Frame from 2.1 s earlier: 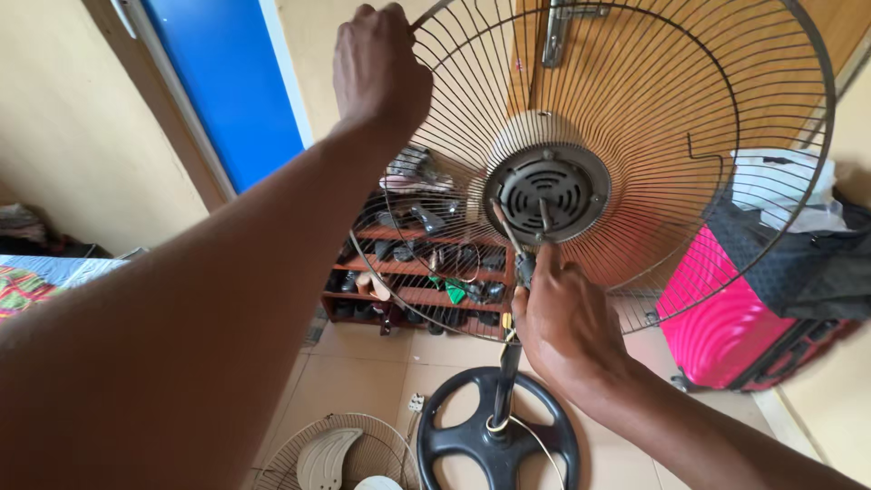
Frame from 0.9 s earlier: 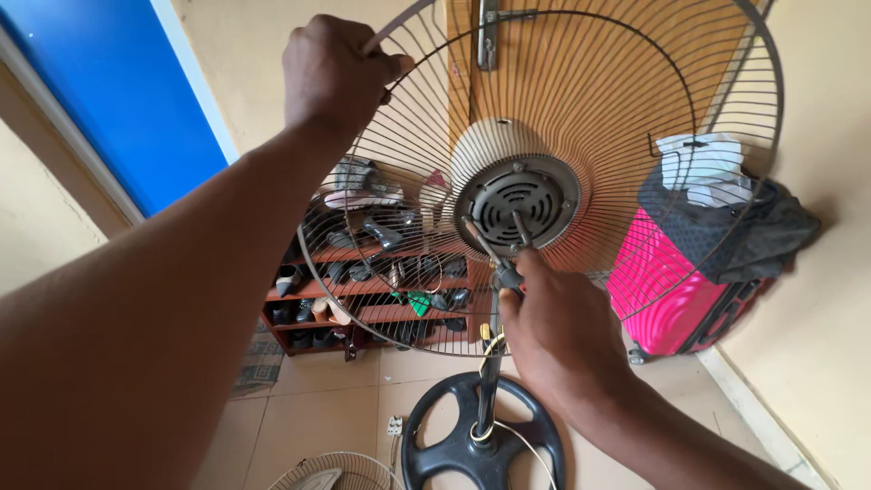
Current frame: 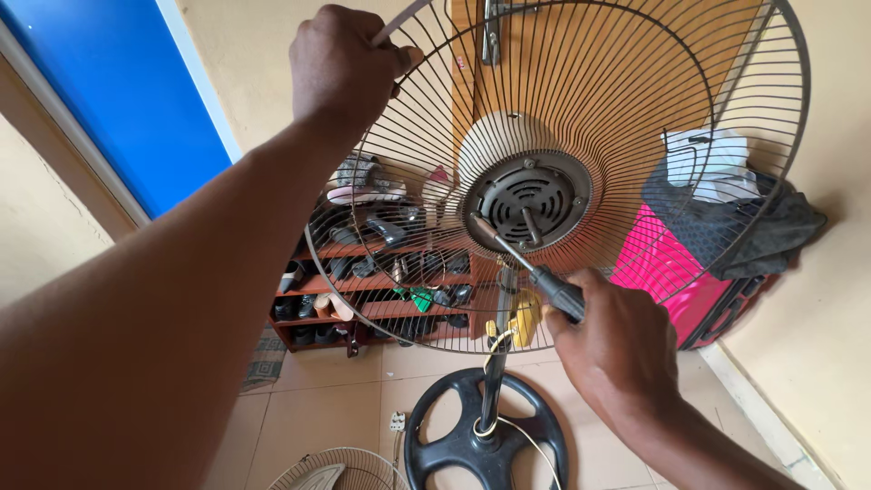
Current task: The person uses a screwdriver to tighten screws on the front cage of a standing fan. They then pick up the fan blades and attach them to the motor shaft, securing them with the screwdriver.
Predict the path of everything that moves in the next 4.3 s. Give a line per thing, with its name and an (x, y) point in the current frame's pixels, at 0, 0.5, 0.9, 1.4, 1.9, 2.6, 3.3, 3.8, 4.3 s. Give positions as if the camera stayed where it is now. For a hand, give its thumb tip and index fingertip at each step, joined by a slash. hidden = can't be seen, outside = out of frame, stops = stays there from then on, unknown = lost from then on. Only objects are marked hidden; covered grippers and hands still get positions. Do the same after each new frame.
black and red screwdriver: (542, 278) (531, 277) (535, 285) (540, 279) (541, 277) (529, 280) (549, 295) (586, 320) (574, 322)
left hand: (416, 47)/(394, 66) (410, 48)/(385, 60) (407, 42)/(385, 59) (406, 37)/(385, 56) (413, 45)/(389, 70) (415, 50)/(393, 72) (411, 53)/(392, 61) (459, 313)/(463, 317) (495, 262)/(506, 272)
right hand: (550, 312)/(570, 293) (533, 284)/(551, 288) (547, 268)/(544, 293) (541, 310)/(570, 284) (548, 329)/(563, 269) (528, 295)/(533, 306) (570, 278)/(543, 313) (593, 323)/(588, 336) (574, 322)/(570, 334)

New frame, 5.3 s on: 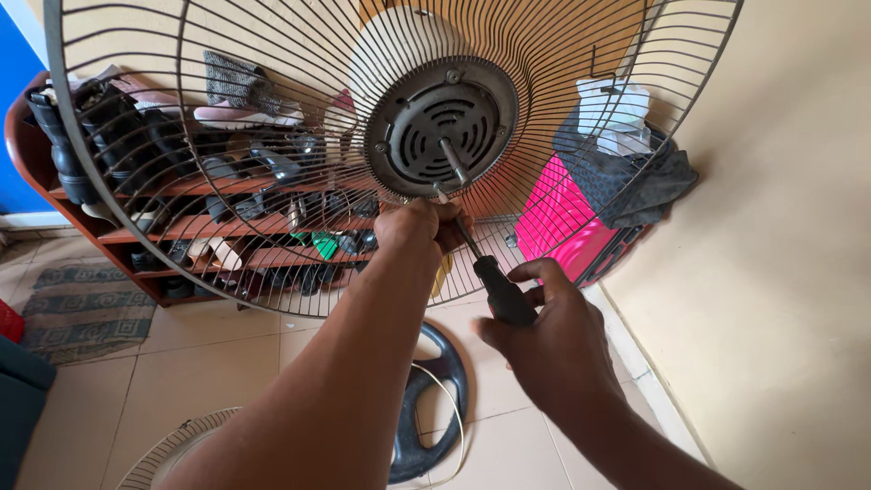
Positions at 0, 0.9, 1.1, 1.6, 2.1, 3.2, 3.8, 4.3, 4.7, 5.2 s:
black and red screwdriver: (489, 272) (487, 274) (483, 284) (497, 262) (487, 269) (501, 257) (489, 283) (480, 291) stops
left hand: (454, 200)/(447, 205) (448, 201)/(466, 205) (453, 207)/(463, 211) (462, 200)/(468, 203) (450, 206)/(459, 208) (433, 183)/(449, 187) (439, 184)/(428, 196) (450, 195)/(454, 196) (450, 197)/(448, 202) (453, 201)/(448, 203)
right hand: (479, 320)/(513, 285) (512, 264)/(479, 286) (489, 276)/(491, 310) (518, 244)/(494, 264) (510, 261)/(487, 277) (503, 291)/(515, 258) (506, 269)/(490, 300) (476, 288)/(469, 307) (498, 281)/(493, 335) (468, 322)/(500, 312)

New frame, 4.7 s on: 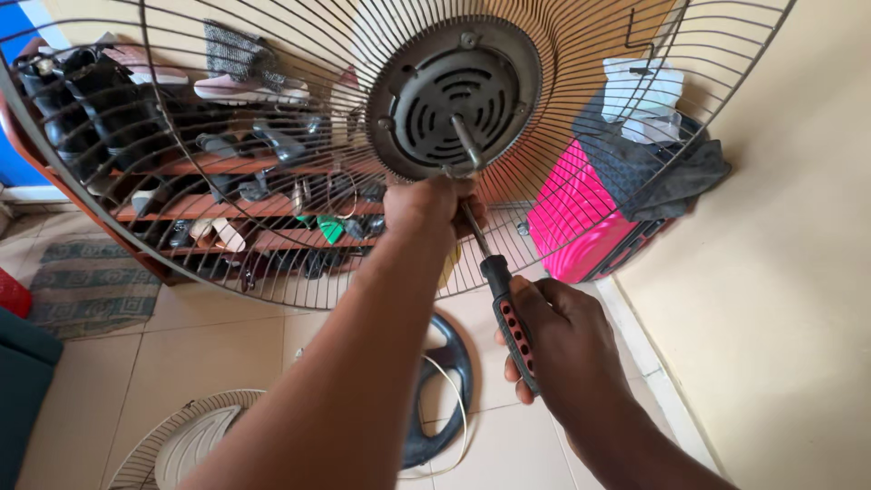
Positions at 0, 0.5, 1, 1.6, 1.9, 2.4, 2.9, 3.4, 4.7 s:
black and red screwdriver: (498, 280) (494, 276) (499, 281) (460, 279) (349, 317) (244, 410) (293, 464) (315, 387) (280, 152)
three-bladed metal fan propeller: (199, 444) (199, 444) (199, 444) (199, 444) (199, 444) (199, 444) (199, 444) (199, 444) outside
left hand: (467, 178)/(466, 184) (471, 183)/(465, 185) (471, 190)/(464, 194) (373, 194)/(404, 214) (232, 293)/(290, 289) outside outside outside (166, 419)/(172, 423)
right hand: (517, 271)/(508, 328) (482, 313)/(517, 304) (534, 265)/(478, 310) (471, 277)/(435, 295) (347, 308)/(314, 323) (193, 422)/(238, 430) outside (307, 418)/(311, 416) (259, 191)/(267, 175)

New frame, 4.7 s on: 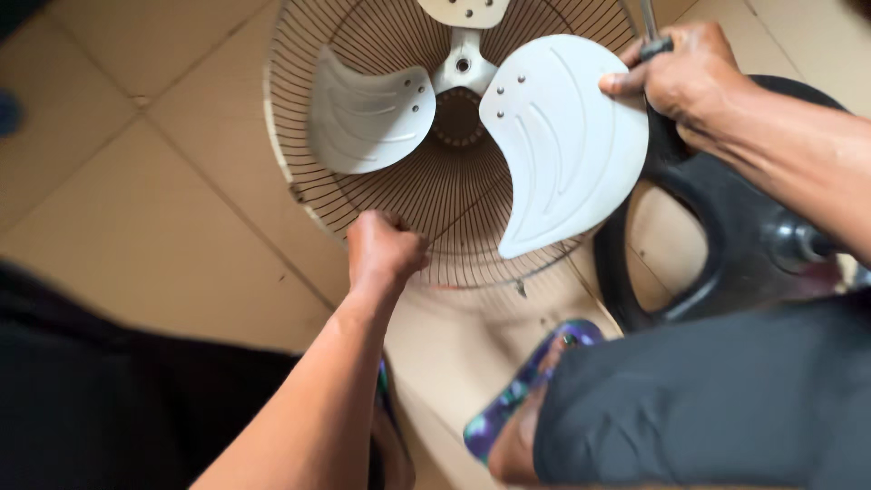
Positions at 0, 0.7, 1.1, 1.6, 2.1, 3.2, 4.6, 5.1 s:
black and red screwdriver: (656, 48) (849, 92) outside (857, 252) outside outside outside outside
three-bladed metal fan propeller: (464, 65) (567, 88) (575, 137) (550, 232) (698, 228) outside outside outside
left hand: (413, 241)/(413, 247) (385, 27)/(378, 44) (503, 90)/(509, 94) (487, 149)/(445, 158) (655, 175)/(639, 158) outside outside/(830, 151) outside/(843, 3)
right hand: (600, 81)/(618, 68) (743, 131)/(756, 119) (792, 197)/(787, 192) (752, 280)/(760, 281) outside outside outside outside

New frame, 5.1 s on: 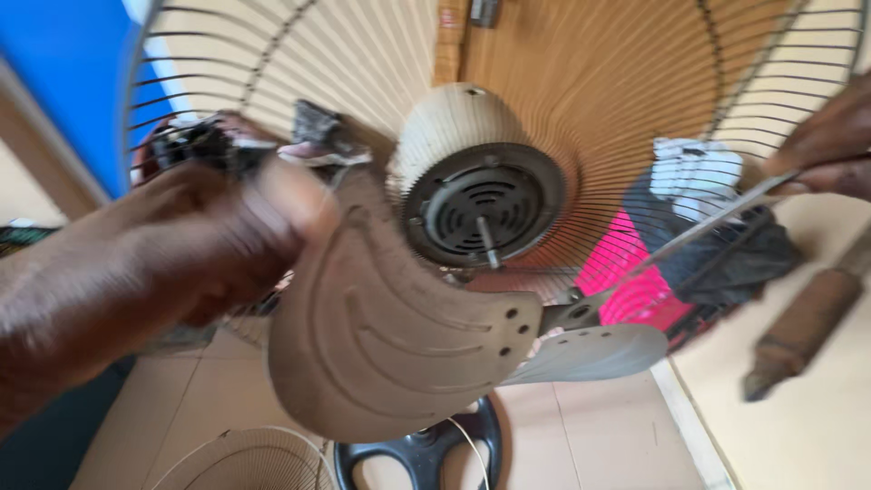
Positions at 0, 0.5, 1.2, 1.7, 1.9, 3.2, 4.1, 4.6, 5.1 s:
black and red screwdriver: (837, 286) (808, 257) (766, 216) (763, 263) (751, 259) (669, 264) (676, 224) (647, 199) (704, 133)
three-bladed metal fan propeller: (574, 313) (529, 291) (492, 287) (493, 279) (490, 277) (483, 285) (493, 275) (487, 277) (488, 282)
left hand: (324, 218)/(298, 242) (254, 170)/(246, 160) (346, 96)/(316, 48) (442, 59)/(425, 7) (467, 56)/(451, 2) outside (478, 248)/(477, 262) (466, 255)/(479, 275) (473, 253)/(483, 284)
right hand: (779, 198)/(772, 169) (755, 189)/(747, 169) (734, 219)/(713, 199) (729, 262)/(729, 255) (723, 263)/(716, 252) (698, 276)/(686, 246) (688, 227)/(672, 205) (655, 202)/(645, 176) (691, 178)/(682, 146)

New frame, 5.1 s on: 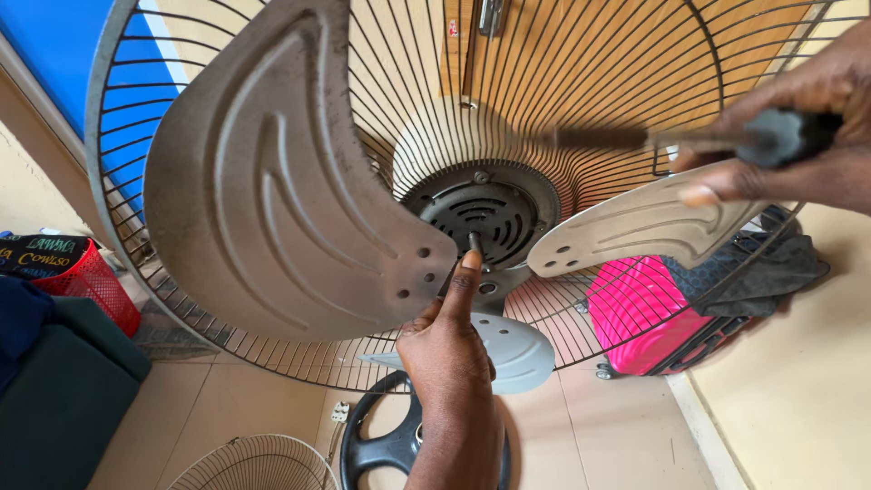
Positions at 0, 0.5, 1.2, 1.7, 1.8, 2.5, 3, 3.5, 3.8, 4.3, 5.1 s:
black and red screwdriver: (714, 140) (791, 222) (771, 311) (781, 248) (781, 253) (781, 214) (771, 215) (796, 212) (795, 219) (791, 260) (800, 216)
three-bladed metal fan propeller: (487, 289) (500, 309) (497, 363) (490, 329) (491, 333) (492, 309) (493, 306) (495, 298) (494, 301) (496, 294) (499, 276)
left hand: (472, 260)/(483, 291) (479, 273)/(465, 283) (495, 361)/(500, 363) (482, 330)/(492, 339) (481, 333)/(491, 336) (487, 310)/(492, 314) (494, 301)/(502, 314) (493, 298)/(500, 324) (493, 300)/(497, 321) (496, 291)/(495, 302) (496, 257)/(490, 253)
right hand: (701, 187)/(692, 154) (734, 231)/(736, 214) (729, 291)/(724, 265) (750, 255)/(735, 225) (747, 256)/(730, 232) (734, 223)/(724, 203) (730, 215)/(719, 196) (739, 213)/(729, 187) (749, 221)/(727, 204) (732, 254)/(719, 238) (733, 243)/(730, 235)

